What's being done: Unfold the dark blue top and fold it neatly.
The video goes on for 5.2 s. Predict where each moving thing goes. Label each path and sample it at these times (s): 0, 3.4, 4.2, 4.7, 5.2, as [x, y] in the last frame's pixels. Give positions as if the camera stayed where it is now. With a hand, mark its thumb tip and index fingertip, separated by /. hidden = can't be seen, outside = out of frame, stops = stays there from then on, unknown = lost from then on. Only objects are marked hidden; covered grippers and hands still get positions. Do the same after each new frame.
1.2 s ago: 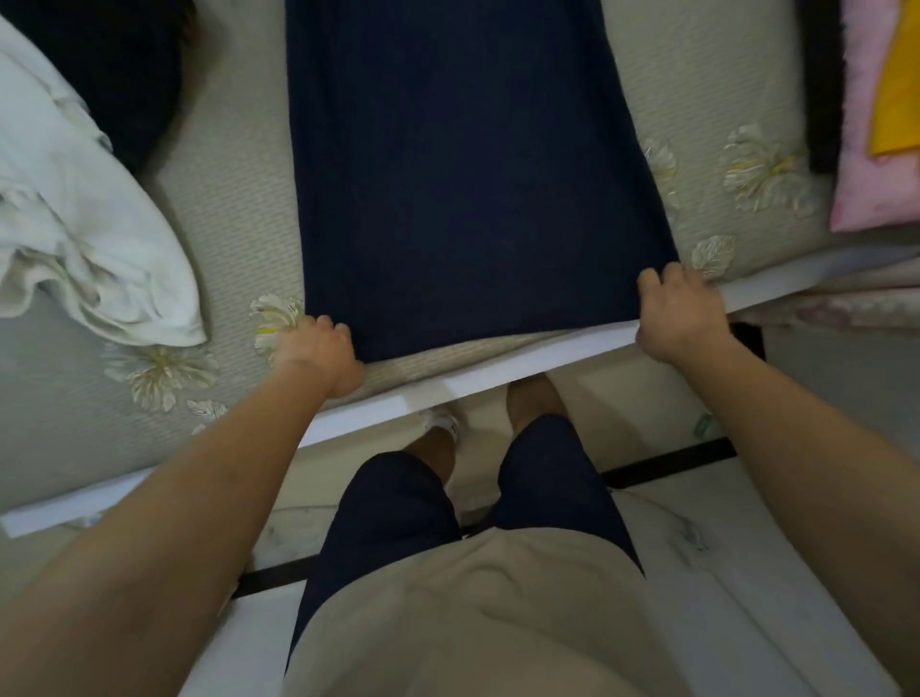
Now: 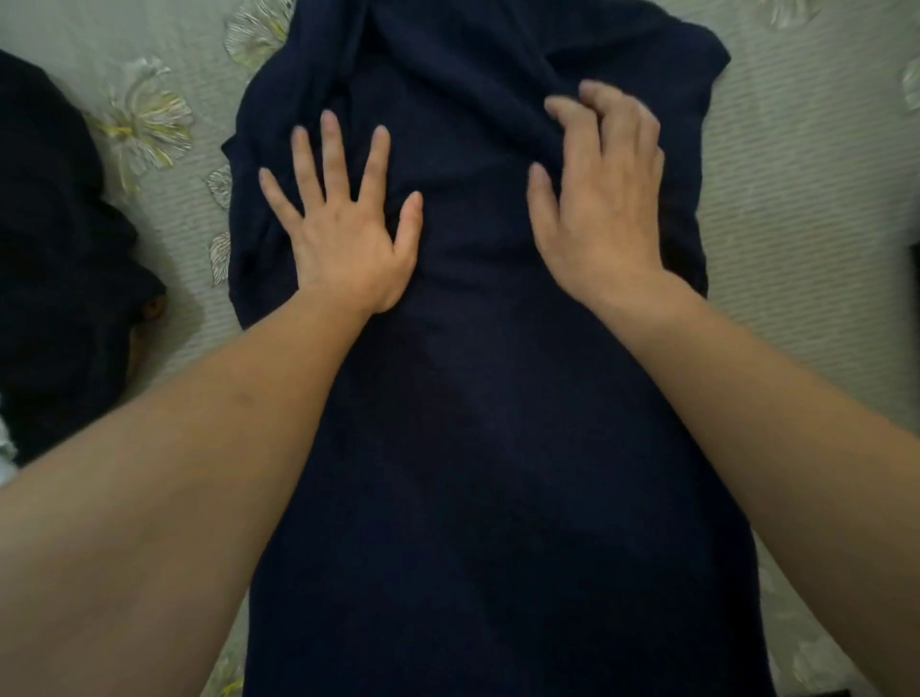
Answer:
dark blue top: [489, 374] [541, 224] [503, 383] [501, 374] [487, 360]
left hand: [412, 196]/[373, 132] [841, 184]/[839, 107] [290, 100]/[351, 167] [317, 286]/[305, 288] [316, 98]/[249, 41]
right hand: [545, 164]/[562, 101] outside [465, 293]/[449, 229] [601, 273]/[628, 207] [468, 282]/[506, 213]

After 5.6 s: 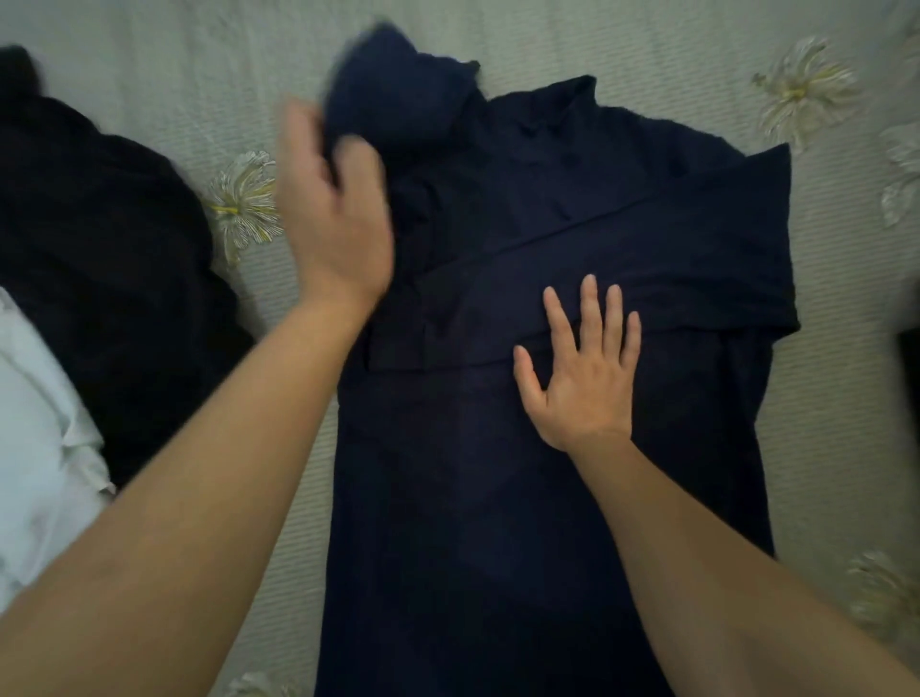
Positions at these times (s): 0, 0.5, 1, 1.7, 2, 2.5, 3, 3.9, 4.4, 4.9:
dark blue top: [546, 402] [541, 420] [545, 418] [560, 410] [552, 409] [549, 395] [558, 391] [555, 498] [582, 631] [608, 618]
left hand: [351, 146]/[352, 152] [457, 343]/[463, 310] [350, 218]/[366, 201] [424, 321]/[422, 284] [431, 396]/[446, 378] [563, 368]/[533, 298] [560, 367]/[530, 298] [383, 695]/[318, 664] outside outside
right hand: [525, 348]/[558, 293] [551, 271]/[557, 255] [592, 318]/[586, 314] [731, 214]/[715, 214] [772, 357]/[763, 328] [770, 360]/[783, 321] [672, 384]/[686, 333] outside/[794, 691] outside outside

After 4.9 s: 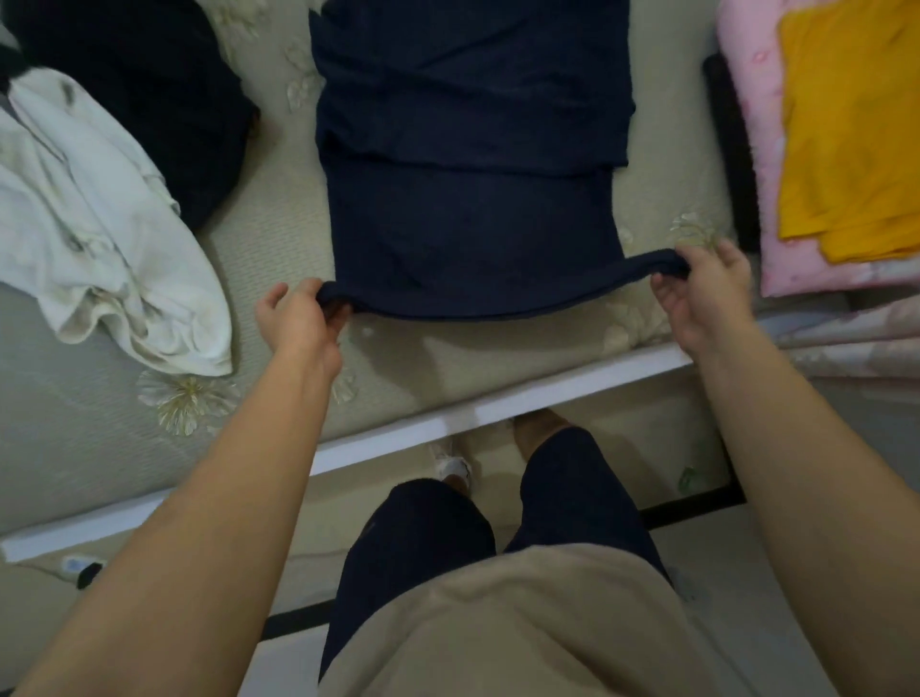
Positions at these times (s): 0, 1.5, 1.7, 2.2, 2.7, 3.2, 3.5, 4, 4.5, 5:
dark blue top: [474, 151] [484, 55] [482, 65] [479, 210] [460, 265] [455, 261] [455, 257] [458, 263] [450, 264] [374, 296]
left hand: [321, 286]/[296, 283] [364, 94]/[303, 113] [366, 92]/[309, 107] [348, 256]/[349, 284] [413, 257]/[387, 219] [378, 242]/[352, 203] [383, 240]/[361, 202] [624, 351]/[588, 322] [553, 303]/[548, 300] [356, 385]/[355, 385]
right hand: [677, 250]/[694, 241] [566, 100]/[633, 80] [585, 92]/[614, 119] [596, 224]/[613, 233] [510, 273]/[525, 226] [512, 275]/[529, 226] [512, 273]/[530, 226] [578, 171]/[594, 188] [548, 166]/[549, 162] [283, 231]/[301, 226]

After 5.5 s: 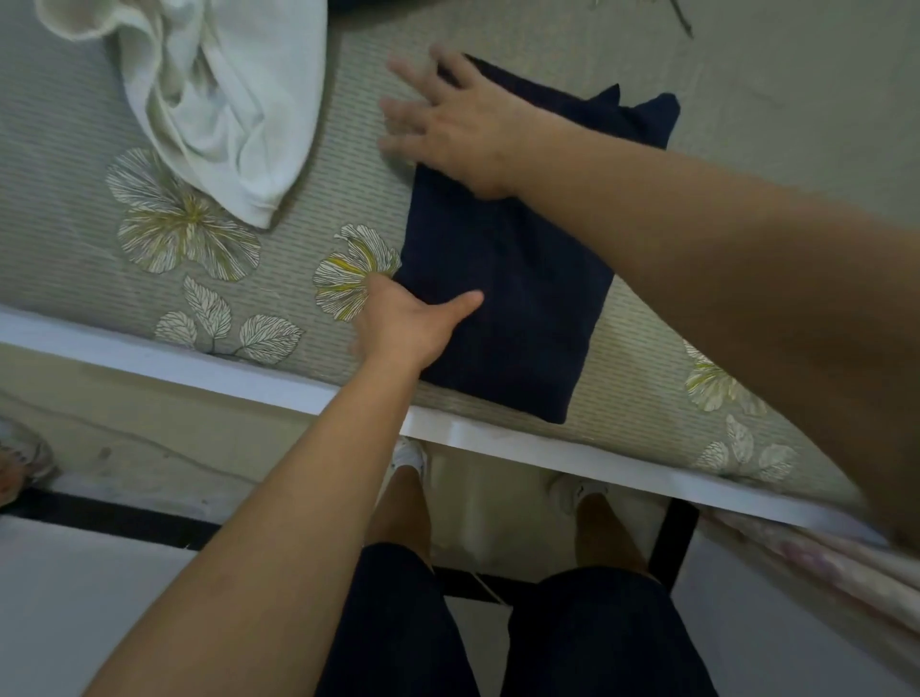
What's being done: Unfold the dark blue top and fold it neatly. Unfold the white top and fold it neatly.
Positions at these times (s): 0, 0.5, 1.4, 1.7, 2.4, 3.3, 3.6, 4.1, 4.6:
dark blue top: [510, 251] [503, 258] [917, 196] outside [865, 360] [859, 372] outside outside outside
left hand: [483, 285]/[412, 285] [445, 294]/[420, 280] outside outside outside outside outside outside [246, 201]/[200, 82]
right hand: [470, 161]/[386, 127] [536, 130]/[530, 106] outside outside outside outside outside outside [431, 64]/outside

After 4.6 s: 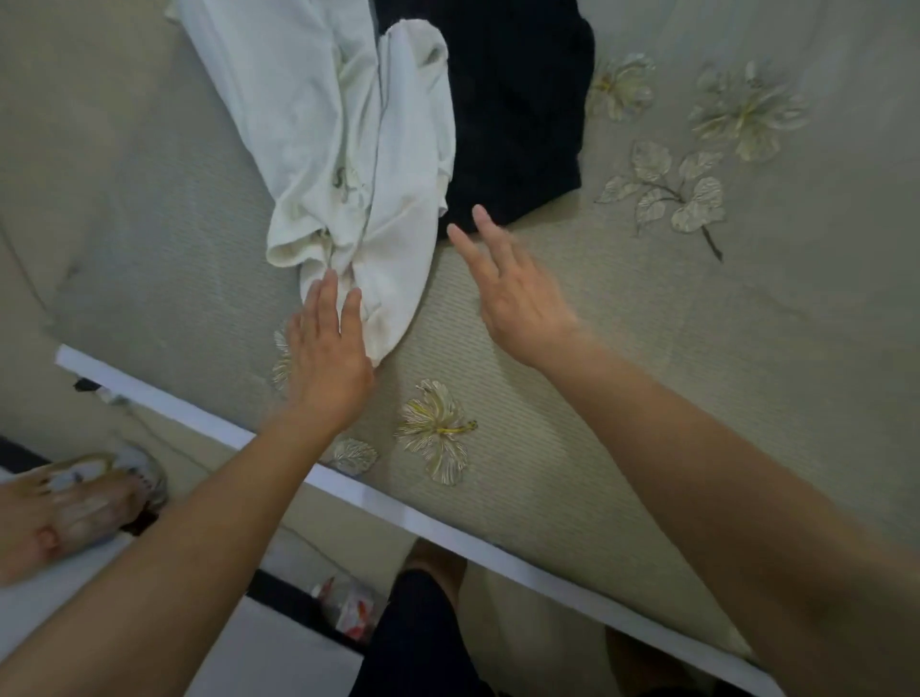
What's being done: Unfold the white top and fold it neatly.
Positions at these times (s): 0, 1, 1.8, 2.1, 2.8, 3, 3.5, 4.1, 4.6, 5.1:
white top with lettering: [345, 151] [356, 184] [481, 319] [679, 322] outside outside outside outside hidden outside
left hand: [358, 367]/[346, 296] [340, 358]/[329, 294] [504, 463]/[471, 444] [662, 298]/[595, 289] unknown
right hand: [499, 294]/[460, 221] [441, 374]/[408, 319] [699, 468]/[721, 468] outside unknown

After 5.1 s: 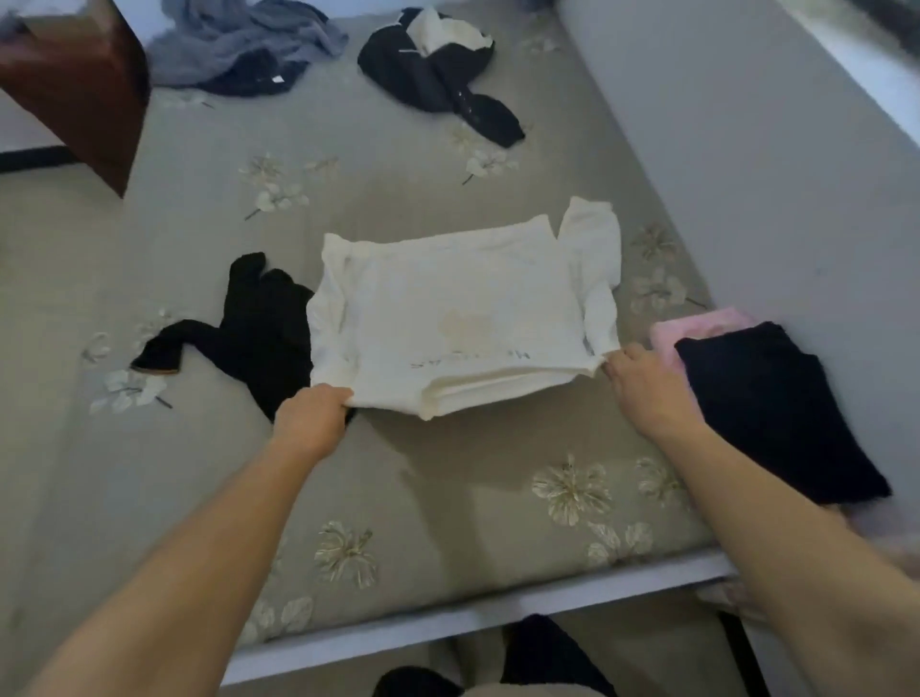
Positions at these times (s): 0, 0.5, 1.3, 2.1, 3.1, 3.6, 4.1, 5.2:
white top with lettering: [460, 316] [462, 373] [460, 391] [488, 372] [476, 368] [453, 384] [444, 387] [418, 383]
left hand: [338, 404]/[352, 397] [340, 513]/[357, 488] [425, 550]/[430, 542] [522, 432]/[527, 372] [462, 340]/[463, 345] [449, 337]/[436, 356] [389, 353]/[377, 350] [255, 367]/[273, 377]
right hand: [617, 373]/[610, 367] [585, 504]/[563, 484] [546, 542]/[543, 535] [620, 381]/[628, 387] [553, 298]/[555, 270] [471, 425]/[477, 391] [440, 419]/[451, 385] [327, 451]/[331, 419]

